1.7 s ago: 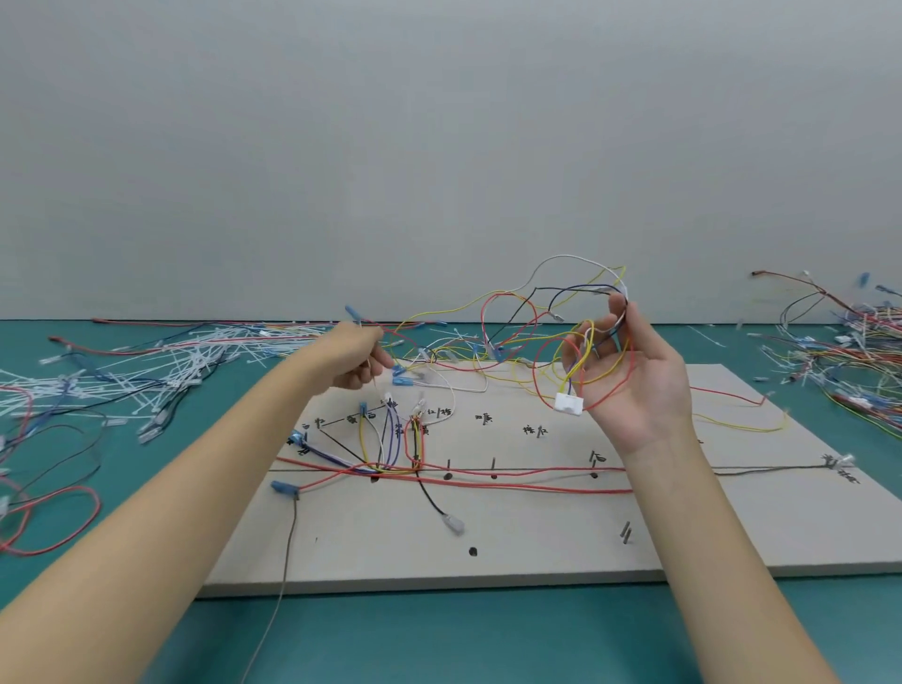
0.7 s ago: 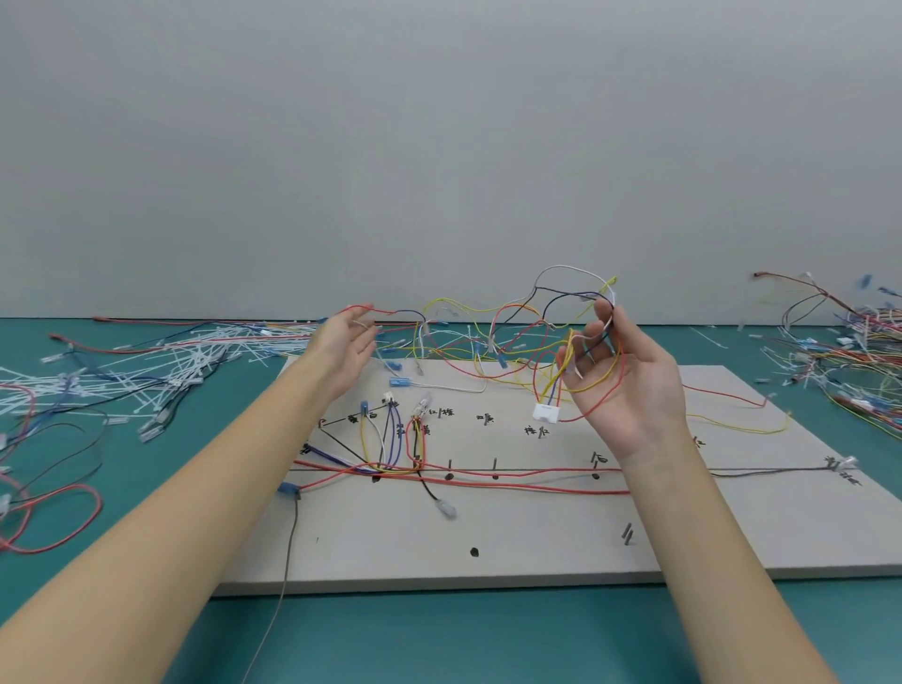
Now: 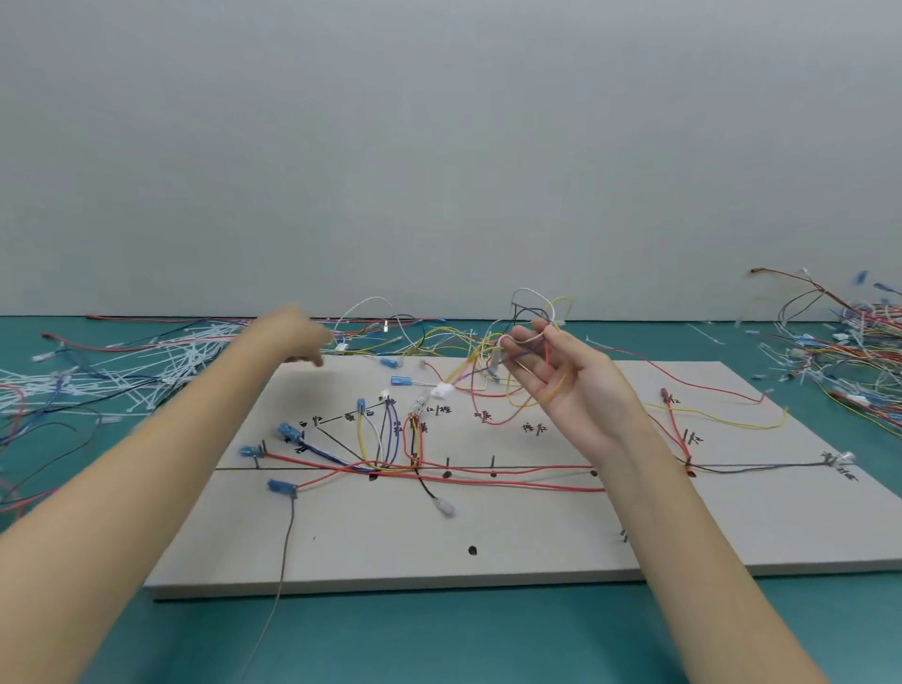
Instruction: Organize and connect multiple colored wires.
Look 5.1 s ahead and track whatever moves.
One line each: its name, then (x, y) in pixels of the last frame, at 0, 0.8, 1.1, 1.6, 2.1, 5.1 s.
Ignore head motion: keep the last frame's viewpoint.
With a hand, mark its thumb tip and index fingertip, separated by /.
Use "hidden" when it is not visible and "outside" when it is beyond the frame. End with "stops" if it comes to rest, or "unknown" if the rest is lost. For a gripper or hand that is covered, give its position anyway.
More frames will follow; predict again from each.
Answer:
multicolored wire harness with white connector: (472, 353) (390, 306) (401, 313) (441, 403) (424, 458) (352, 455)
left hand: (328, 340)/(315, 362) (353, 195)/(347, 263) (351, 218)/(340, 253) (431, 375)/(436, 380) (495, 364)/(491, 415) (306, 296)/(320, 314)
right hand: (543, 327)/(529, 322) (551, 321)/(547, 319) (454, 386)/(504, 284) (465, 378)/(459, 387) (450, 476)/(497, 481) (468, 387)/(452, 411)

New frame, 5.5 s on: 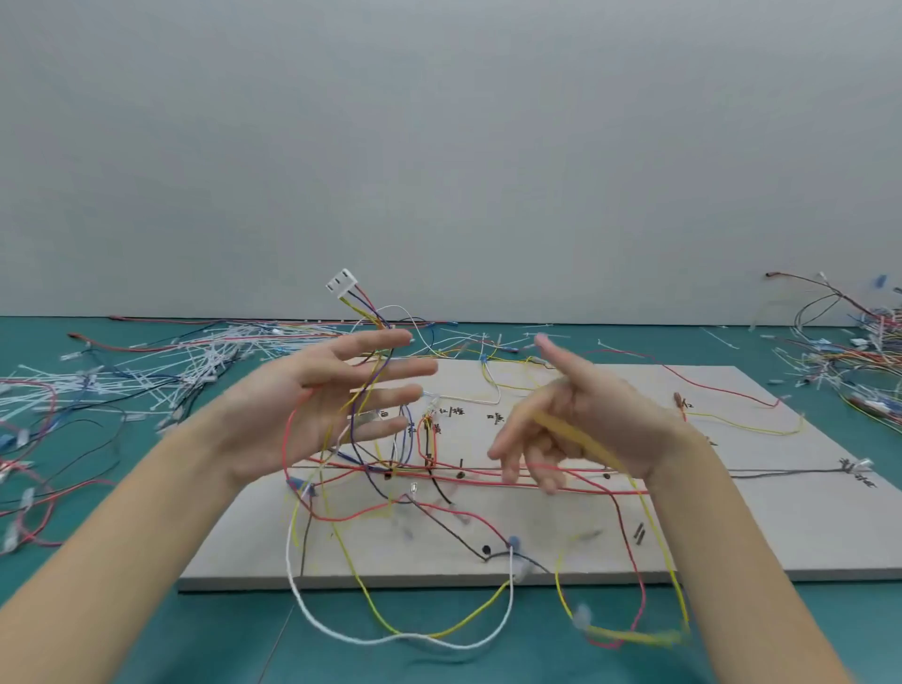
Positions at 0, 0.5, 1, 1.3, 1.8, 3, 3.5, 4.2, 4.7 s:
multicolored wire harness with white connector: (395, 501) (406, 515) (416, 530) (422, 533) (416, 538) (402, 500) (402, 499) (405, 534) (407, 536)
left hand: (381, 374)/(413, 340) (436, 428)/(426, 414) (462, 453)/(463, 443) (441, 384)/(433, 381) (414, 362)/(429, 382) (286, 439)/(274, 438) (256, 454)/(259, 460) (351, 406)/(361, 386) (380, 397)/(381, 369)
right hand: (527, 349)/(492, 463) (455, 392)/(425, 376) (440, 398)/(428, 397) (438, 399)/(416, 412) (427, 393)/(415, 403) (442, 469)/(430, 481) (449, 420)/(442, 445) (407, 433)/(391, 434) (432, 412)/(432, 430)

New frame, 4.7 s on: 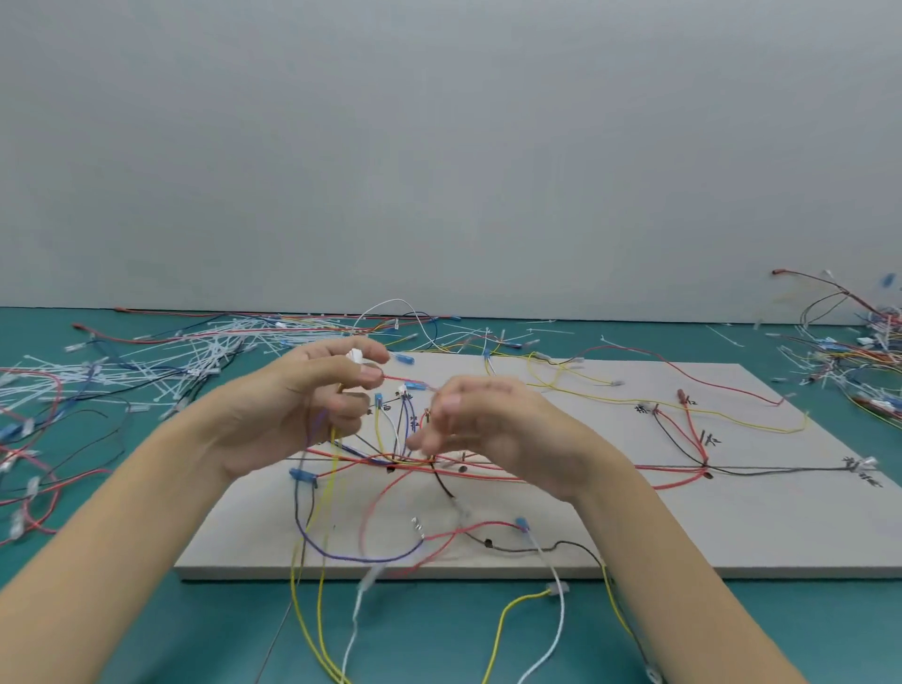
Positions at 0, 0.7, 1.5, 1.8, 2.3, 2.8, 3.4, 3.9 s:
multicolored wire harness with white connector: (409, 529) (368, 467) (393, 474) (393, 475) (394, 477) (395, 478) (458, 467) (461, 468)
left hand: (383, 390)/(384, 362) (238, 373)/(251, 389) (276, 446)/(274, 442) (276, 454)/(270, 445) (283, 462)/(271, 453) (309, 445)/(299, 441) (450, 450)/(464, 440) (455, 442)/(467, 429)
right hand: (435, 406)/(435, 424) (577, 353)/(554, 354) (514, 418)/(523, 448) (513, 429)/(526, 447) (537, 435)/(532, 431) (539, 451)/(533, 440) (545, 469)/(545, 471) (546, 464)/(549, 469)

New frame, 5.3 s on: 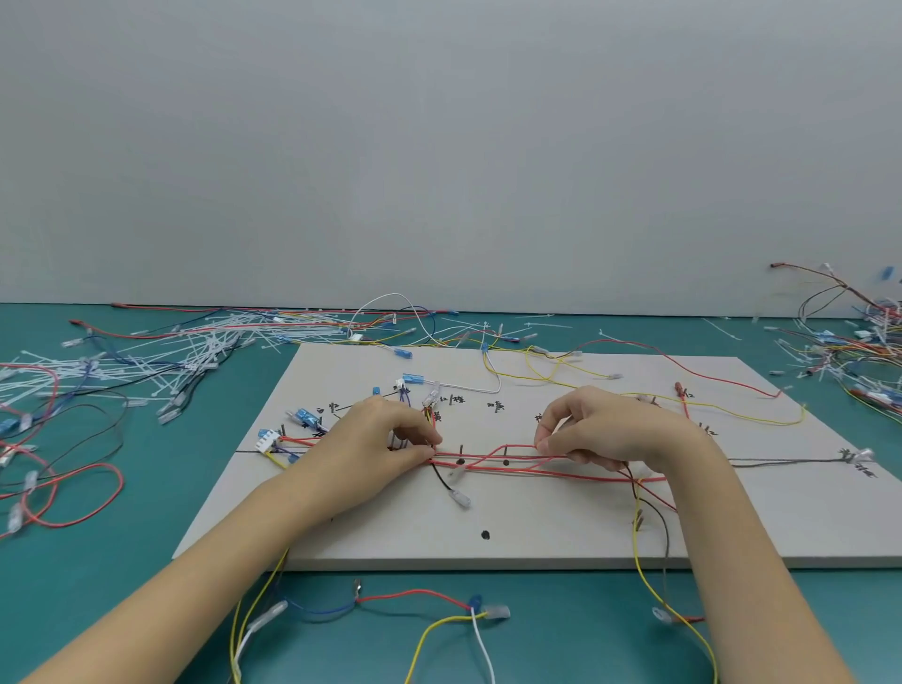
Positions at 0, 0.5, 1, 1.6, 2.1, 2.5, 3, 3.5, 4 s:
multicolored wire harness with white connector: (451, 463) (449, 460) (452, 460) (451, 460) (453, 459) (451, 454) (475, 460) (532, 459) (508, 454)
left hand: (434, 445)/(445, 440) (429, 445)/(440, 444) (432, 449)/(431, 452) (441, 453)/(430, 459) (435, 451)/(427, 459) (438, 453)/(421, 458) (466, 456)/(479, 450) (553, 484)/(548, 482) (492, 510)/(501, 525)
right hand: (541, 446)/(542, 451) (540, 428)/(541, 434) (536, 401)/(546, 423) (554, 406)/(544, 402) (567, 434)/(553, 432) (574, 435)/(566, 418) (579, 451)/(563, 441) (569, 456)/(571, 457) (571, 439)/(569, 441)

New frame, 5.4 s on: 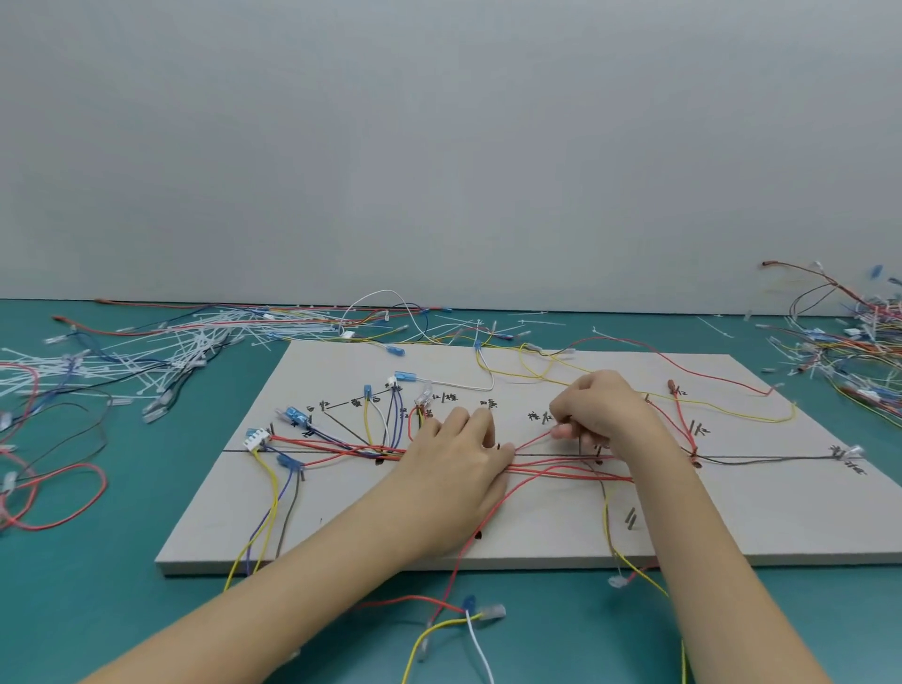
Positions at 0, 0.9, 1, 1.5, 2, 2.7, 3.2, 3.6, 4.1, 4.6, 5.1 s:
multicolored wire harness with white connector: (514, 454) (505, 477) (504, 476) (502, 476) (501, 459) (471, 459) (463, 460) (464, 462) (467, 462) (486, 463) (516, 455)
left hand: (514, 459)/(509, 443) (506, 465)/(502, 450) (506, 465)/(498, 454) (502, 466)/(517, 458) (482, 450)/(502, 448) (463, 429)/(482, 426) (461, 420)/(464, 429) (468, 418)/(481, 420) (462, 432)/(480, 430) (498, 445)/(496, 453) (514, 447)/(505, 452)
right hand: (565, 418)/(556, 409) (516, 405)/(509, 388) (515, 403)/(507, 392) (514, 409)/(510, 385) (537, 410)/(548, 375) (489, 423)/(486, 403) (483, 447)/(469, 399) (492, 458)/(485, 396) (493, 448)/(464, 404) (523, 460)/(480, 453) (564, 409)/(542, 394)

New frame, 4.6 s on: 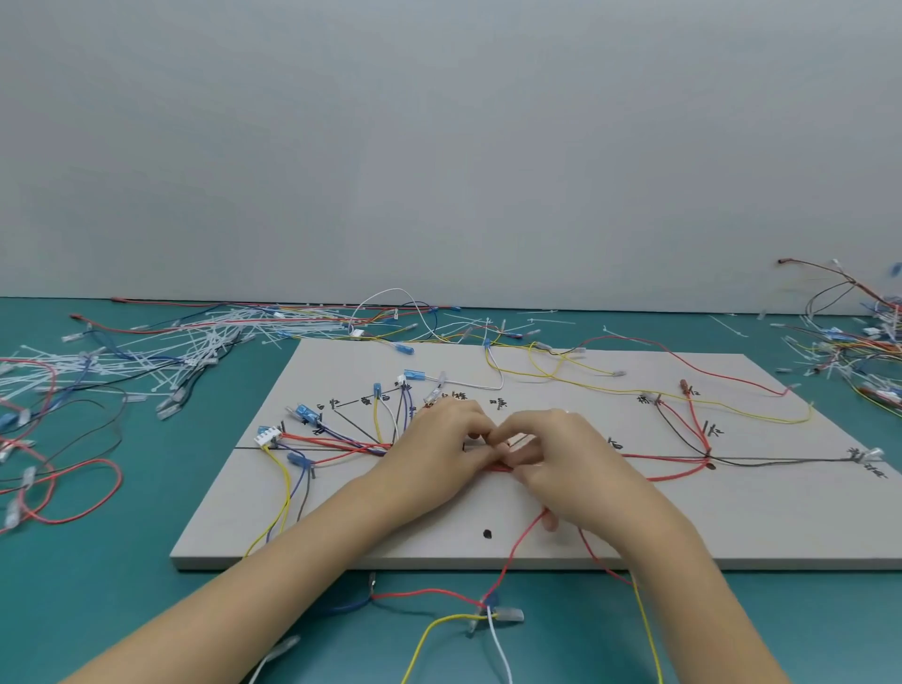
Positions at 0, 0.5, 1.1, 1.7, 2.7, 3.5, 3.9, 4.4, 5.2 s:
multicolored wire harness with white connector: (496, 463) (526, 455) (525, 448) (535, 442) (529, 450) (532, 448) stops
left hand: (508, 444)/(507, 453) (524, 447)/(515, 452) (540, 412)/(531, 427) (526, 405)/(522, 426) (510, 406)/(517, 427) (524, 392)/(521, 430) (529, 400)/(527, 431) (538, 398)/(522, 431) (529, 396)/(520, 431)
right hand: (533, 460)/(490, 452) (576, 409)/(554, 393) (604, 389)/(568, 371) (673, 353)/(675, 333) (516, 419)/(531, 422) (546, 400)/(531, 371) (545, 396)/(535, 385) (554, 369)/(546, 372) (578, 379)/(551, 379)

